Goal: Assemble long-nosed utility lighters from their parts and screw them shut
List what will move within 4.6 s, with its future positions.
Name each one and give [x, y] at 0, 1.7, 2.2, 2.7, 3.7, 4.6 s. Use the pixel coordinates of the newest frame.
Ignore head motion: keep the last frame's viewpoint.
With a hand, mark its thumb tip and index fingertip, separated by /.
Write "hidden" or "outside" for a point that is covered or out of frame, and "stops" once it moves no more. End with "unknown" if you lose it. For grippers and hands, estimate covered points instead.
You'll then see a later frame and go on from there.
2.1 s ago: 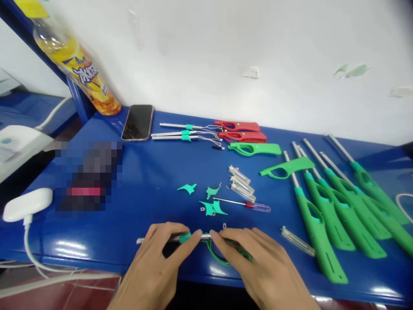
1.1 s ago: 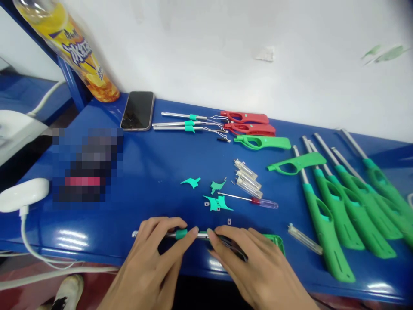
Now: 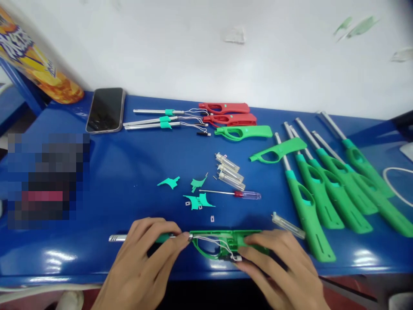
open green lighter body with metal nozzle: [206, 239] [208, 236] [213, 234] stops
teal plastic trigger: [194, 202] [195, 202] [206, 241] [217, 250] [217, 242] [220, 241]
left hand: [170, 241]/[191, 240] [183, 202]/[193, 193] [169, 236]/[194, 222] [179, 262]/[206, 245] [184, 248]/[205, 240] [195, 237]/[206, 234]
right hand: [247, 253]/[241, 250] [247, 248]/[236, 246] [245, 248]/[235, 246] [249, 249]/[239, 250] [247, 243]/[235, 244] [247, 244]/[237, 243]

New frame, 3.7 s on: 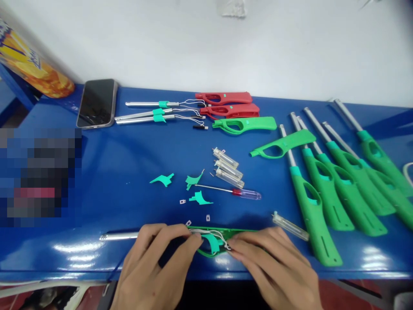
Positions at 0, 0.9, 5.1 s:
open green lighter body with metal nozzle: [206, 234] [208, 234] [192, 231]
left hand: [178, 248]/[200, 240] [189, 238]/[201, 234] unknown
right hand: [243, 247]/[231, 246] [244, 247]/[233, 246] [224, 237]/[210, 234]

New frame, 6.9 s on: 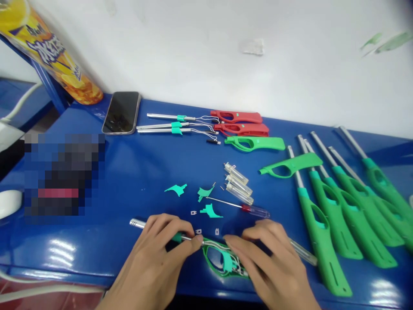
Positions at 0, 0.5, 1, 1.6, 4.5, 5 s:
clear gas tank: [239, 195] [239, 195] [239, 195] [239, 190] [288, 273] hidden
left hand: [176, 240]/[206, 237] [176, 240]/[205, 239] [176, 227]/[195, 218] [187, 208]/[194, 212] [187, 268]/[182, 240] [187, 268]/[204, 254]
right hand: [241, 243]/[227, 240] [244, 240]/[232, 239] [251, 199]/[244, 194] [241, 188]/[240, 190] [302, 278]/[271, 245] outside

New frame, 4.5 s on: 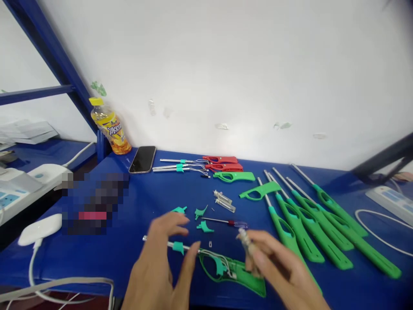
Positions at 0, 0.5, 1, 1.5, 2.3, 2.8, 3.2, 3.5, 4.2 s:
clear gas tank: [248, 246] [303, 276] [261, 300] [262, 299] [244, 292] [244, 296] [240, 281] [235, 284] [236, 283]
left hand: [191, 244]/[188, 226] [189, 262]/[201, 256] [190, 258]/[202, 260] [190, 261]/[201, 264] [190, 261]/[199, 268] [190, 258]/[203, 260] [182, 258]/[206, 259] [184, 258]/[205, 260] [185, 262]/[204, 256]
right hand: [256, 248]/[243, 239] [267, 264]/[287, 281] [245, 275]/[257, 306] [240, 276]/[254, 304] [235, 271]/[232, 284] [240, 269]/[233, 285] [245, 267]/[235, 282] [240, 274]/[233, 290] [231, 270]/[233, 293]

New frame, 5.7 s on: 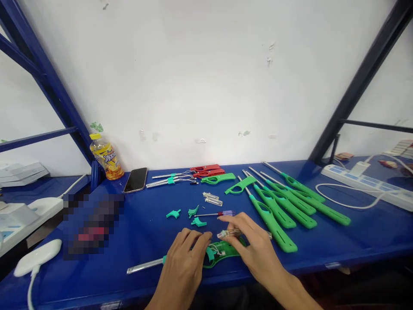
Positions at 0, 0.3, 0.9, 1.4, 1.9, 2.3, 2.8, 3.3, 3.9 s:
clear gas tank: [230, 233] [223, 238] [223, 238] [222, 239] [221, 239] [219, 240] [219, 239] [218, 241] [218, 242]
left hand: [204, 242]/[213, 235] [204, 242]/[213, 237] [201, 243]/[213, 237] [202, 243]/[213, 238] [204, 245]/[214, 242] [203, 245]/[214, 243] [204, 244]/[210, 241] [202, 246]/[212, 245] [202, 247]/[212, 245]
right hand: [225, 232]/[218, 224] [223, 239]/[219, 242] [224, 236]/[220, 239] [223, 238]/[220, 240] [223, 239]/[220, 244] [223, 241]/[220, 247] [223, 240]/[216, 238] [223, 241]/[216, 246] [222, 244]/[216, 246]

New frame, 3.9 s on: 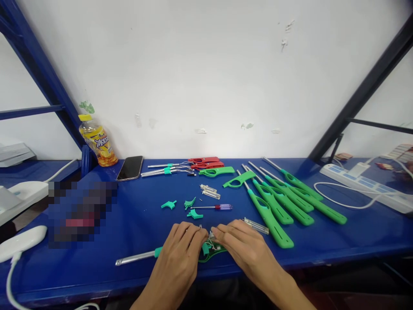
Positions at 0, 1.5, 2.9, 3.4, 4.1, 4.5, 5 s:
open green lighter body with metal nozzle: [203, 248] [195, 247] [198, 247] [200, 245] stops
clear gas tank: [214, 235] [220, 233] [230, 241] stops
left hand: [197, 239]/[208, 237] [178, 247]/[188, 243] [176, 254]/[191, 246] [172, 263]/[201, 240] [200, 258]/[210, 238] [201, 257]/[216, 241] [185, 261]/[215, 243]
right hand: [219, 238]/[213, 239] [219, 237]/[213, 230] [229, 242]/[218, 239] [231, 244]/[215, 237] [237, 241]/[215, 238] [234, 242]/[216, 238] [232, 239]/[229, 242]

